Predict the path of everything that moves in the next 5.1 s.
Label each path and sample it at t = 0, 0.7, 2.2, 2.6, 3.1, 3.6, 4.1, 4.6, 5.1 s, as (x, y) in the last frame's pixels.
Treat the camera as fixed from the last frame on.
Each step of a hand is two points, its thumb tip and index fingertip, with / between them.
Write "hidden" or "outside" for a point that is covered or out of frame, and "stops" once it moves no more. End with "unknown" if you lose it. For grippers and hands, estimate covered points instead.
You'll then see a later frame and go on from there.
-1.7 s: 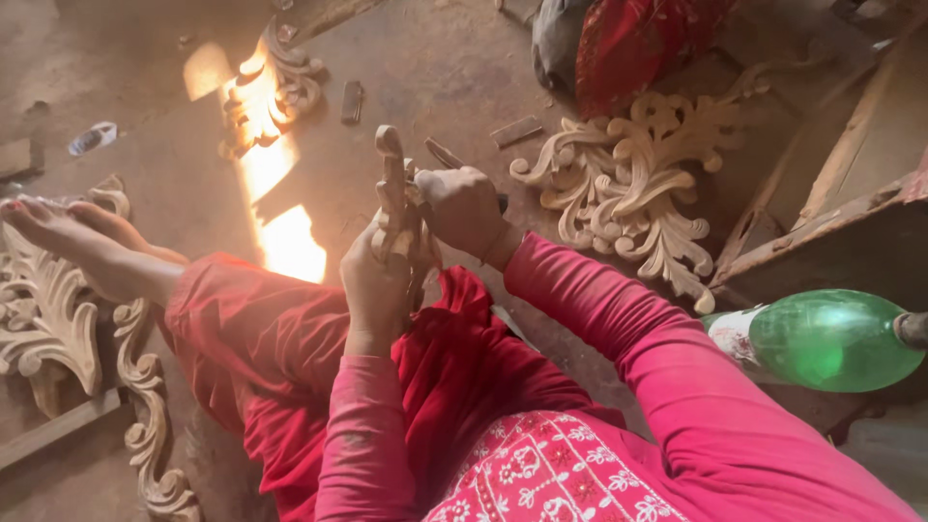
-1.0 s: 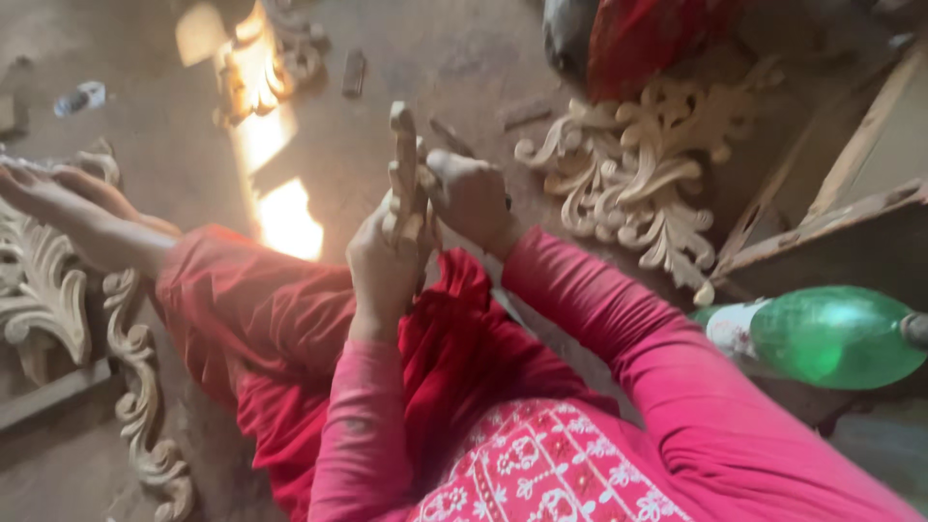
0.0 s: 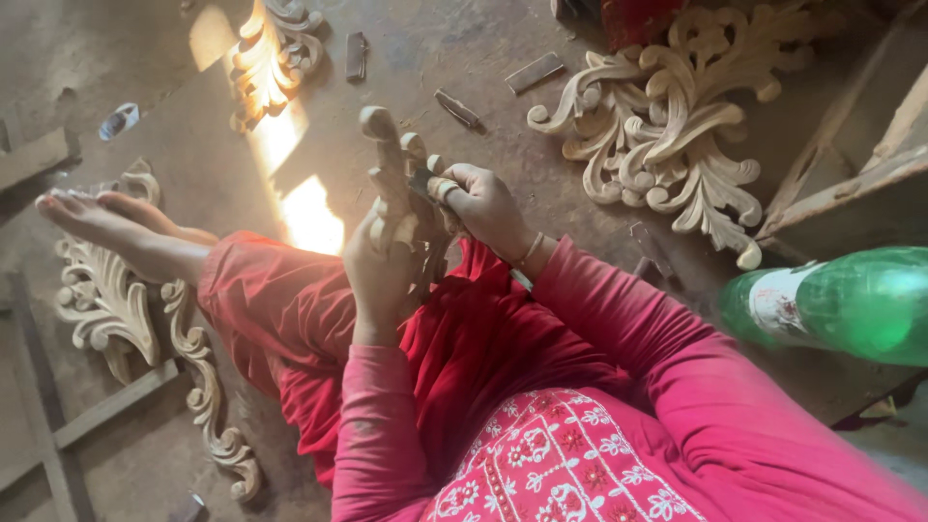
carved wooden leaf ornament: (402, 196) (424, 190) (424, 242) (423, 237) (426, 218) (438, 224) (434, 219) (436, 221) (450, 217)
folded dark sandpaper piece: (420, 183) (440, 184) hidden hidden hidden hidden (433, 267) (435, 236) (435, 237)
left hand: (406, 217)/(401, 210) (427, 232)/(410, 214) (428, 237)/(413, 207) (426, 241)/(424, 214) (410, 239)/(406, 215) (401, 236)/(402, 221) (388, 239)/(389, 226) (389, 235)/(385, 219) (416, 221)/(412, 226)
right hand: (438, 181)/(437, 196) (448, 193)/(454, 168) (441, 252)/(431, 249) (444, 258)/(424, 239) (401, 268)/(404, 283) (416, 251)/(415, 229) (432, 286)/(429, 260) (434, 249)/(426, 230) (427, 242)/(421, 233)

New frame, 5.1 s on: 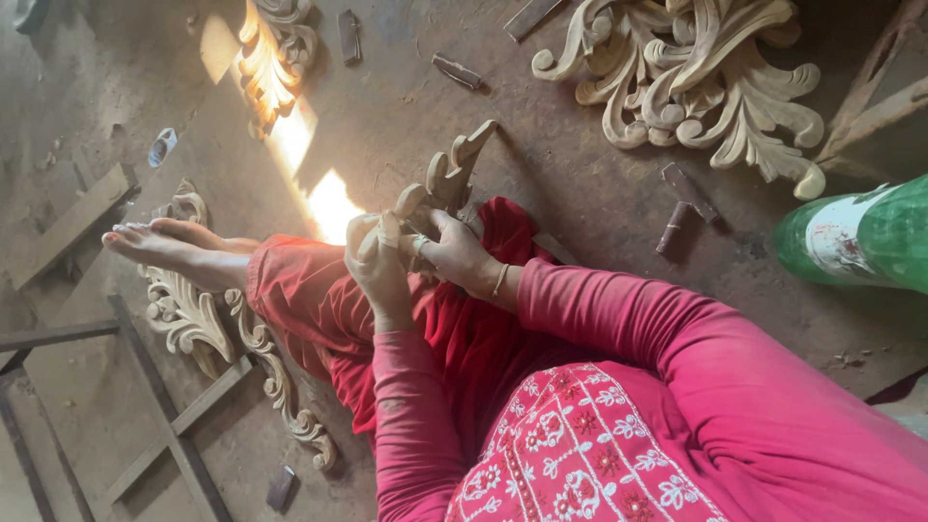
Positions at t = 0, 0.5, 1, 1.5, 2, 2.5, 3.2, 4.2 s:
carved wooden leaf ornament: (428, 200) (416, 193) (414, 200) (388, 225) (375, 228) (375, 211) (367, 225) (374, 226)
folded dark sandpaper piece: (418, 226) (401, 221) (408, 221) (410, 242) (412, 262) (415, 256) (419, 247) (404, 224)
left hand: (392, 216)/(392, 220) (393, 217)/(394, 216) (384, 218)/(385, 213) (384, 229)/(370, 207) (371, 227)/(362, 211) (365, 223)/(351, 202) (343, 230)/(336, 213) (346, 237)/(339, 215)
right hand: (408, 236)/(405, 223) (400, 239)/(388, 237) (412, 235)/(392, 217) (405, 250)/(386, 238) (395, 248)/(374, 235) (421, 264)/(393, 235) (407, 233)/(391, 220) (413, 226)/(396, 212)

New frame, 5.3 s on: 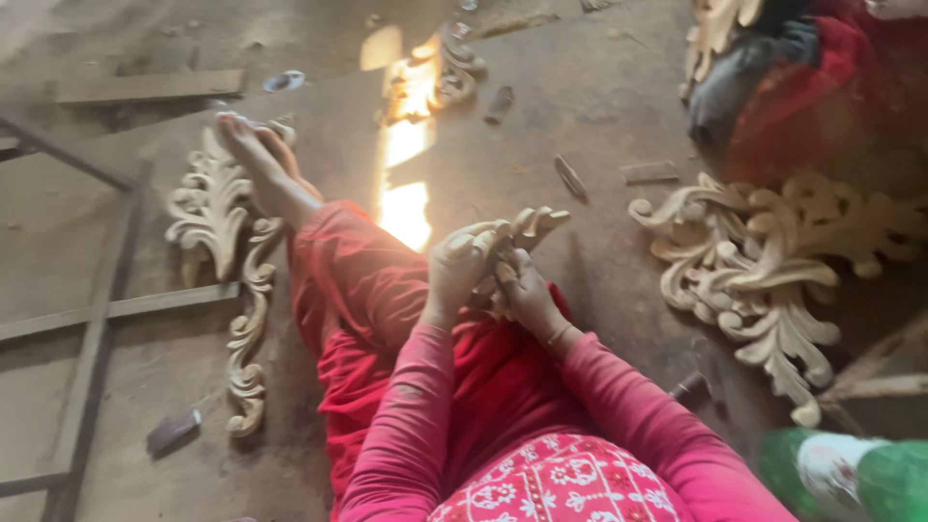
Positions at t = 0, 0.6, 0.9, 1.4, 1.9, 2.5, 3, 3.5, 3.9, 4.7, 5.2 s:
carved wooden leaf ornament: (508, 246) (501, 246) (514, 247) (518, 243) (524, 243) (521, 234) (514, 221) (478, 263) (468, 271) (447, 269) (434, 280)
folded dark sandpaper piece: hidden hidden hidden hidden hidden hidden hidden (514, 246) (488, 241) (496, 284) (503, 280)
left hand: (489, 232)/(495, 224) (485, 239)/(490, 228) (501, 247)/(507, 239) (506, 248)/(508, 235) (520, 245)/(522, 240) (510, 236)/(515, 236) (505, 229)/(505, 217) (471, 201)/(482, 193) (478, 179)/(475, 196) (414, 184)/(438, 181) (422, 204)/(403, 187)
right hand: (502, 263)/(495, 252) (500, 267)/(492, 263) (501, 260)/(495, 246) (506, 270)/(493, 256) (509, 270)/(501, 267) (503, 257)/(497, 254) (534, 279)/(520, 249) (531, 274)/(517, 243) (499, 253)/(486, 231) (505, 305)/(494, 272) (517, 304)/(503, 268)

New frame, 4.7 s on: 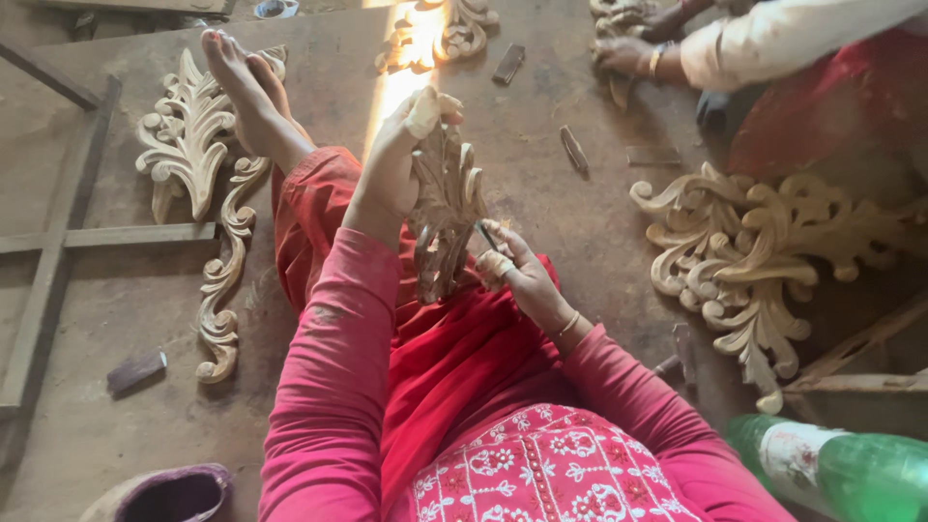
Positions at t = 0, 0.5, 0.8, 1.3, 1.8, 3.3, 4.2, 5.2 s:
carved wooden leaf ornament: (444, 203) (430, 210) (449, 218) (460, 231) (454, 232) (444, 233) (430, 236) (411, 269)
folded dark sandpaper piece: (487, 236) (498, 225) (469, 217) (492, 214) hidden hidden hidden (433, 210)
left hand: (423, 105)/(447, 109) (429, 124)/(411, 107) (454, 154)/(441, 135) (489, 166)/(459, 149) (467, 142)/(440, 155) (463, 152)/(448, 164) (391, 129)/(379, 145) (306, 91)/(320, 100)
right hand: (493, 257)/(486, 224) (509, 250)/(499, 214) (486, 235)/(477, 210) (506, 229)/(503, 206) (484, 266)/(484, 249) (480, 270)/(472, 255) (522, 244)/(509, 231) (440, 222)/(439, 196)

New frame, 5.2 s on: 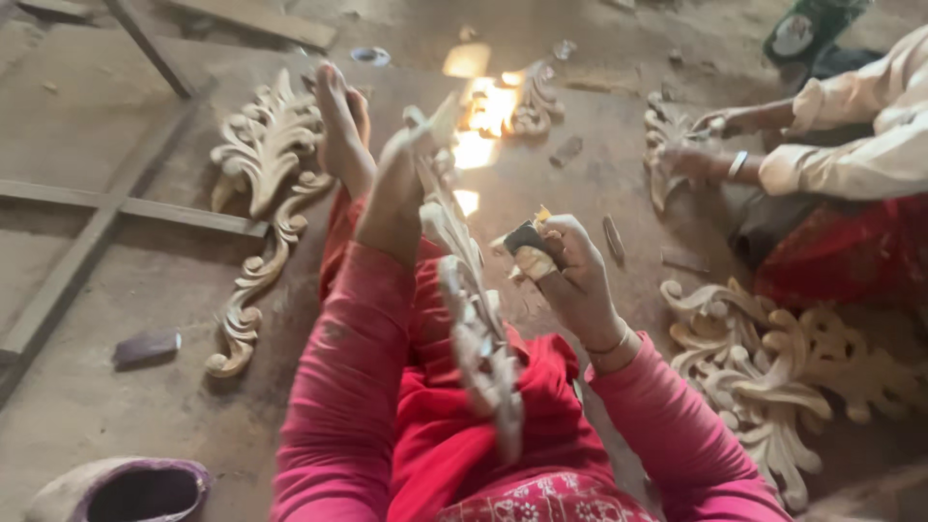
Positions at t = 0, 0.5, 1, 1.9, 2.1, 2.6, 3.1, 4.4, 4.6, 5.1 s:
carved wooden leaf ornament: (467, 290) (433, 296) (461, 305) (472, 295) (467, 289) (469, 307) (470, 319) (460, 302) (456, 305) (434, 302)
folded dark sandpaper piece: (523, 239) (484, 237) (462, 224) (510, 230) (542, 249) (499, 273) (477, 257) (500, 304) (468, 287) hidden
left hand: (420, 109)/(428, 119) (418, 146)/(437, 160) (449, 159)/(473, 179) (408, 129)/(421, 151) (413, 107)/(421, 134) (440, 154)/(452, 165) (442, 155)/(452, 170) (409, 141)/(416, 171) (421, 142)/(430, 170) (374, 151)/(386, 178)
right hand: (527, 252)/(533, 228) (482, 248)/(490, 230) (456, 234)/(468, 219) (515, 233)/(512, 236) (543, 254)/(540, 251) (494, 276)/(498, 272) (485, 257)/(492, 251) (492, 284)/(497, 302) (482, 283)/(487, 302) (455, 316)/(470, 314)

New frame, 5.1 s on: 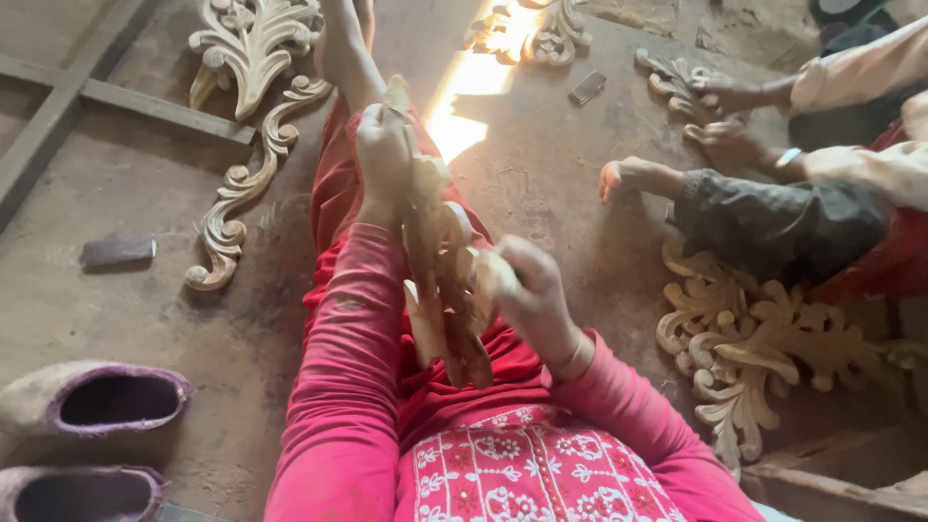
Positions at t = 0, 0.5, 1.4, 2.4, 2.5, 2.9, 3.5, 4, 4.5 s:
carved wooden leaf ornament: (441, 261) (434, 266) (376, 198) (540, 218) (536, 220) (516, 226) (507, 224) (498, 230) (484, 229)
left hand: (395, 83)/(404, 116) (374, 102)/(391, 131) (340, 109)/(352, 125) (524, 229)/(521, 211) (519, 230)/(520, 216) (504, 233)/(504, 212) (468, 232)/(468, 212) (438, 250)/(434, 225) (423, 242)/(429, 231)
right hand: (473, 283)/(488, 282) (443, 328)/(479, 316) (561, 247)/(550, 263) (595, 217)/(585, 210) (599, 210)/(586, 208) (590, 211)/(578, 217) (610, 199)/(585, 206) (614, 199)/(594, 198) (610, 191)/(584, 200)

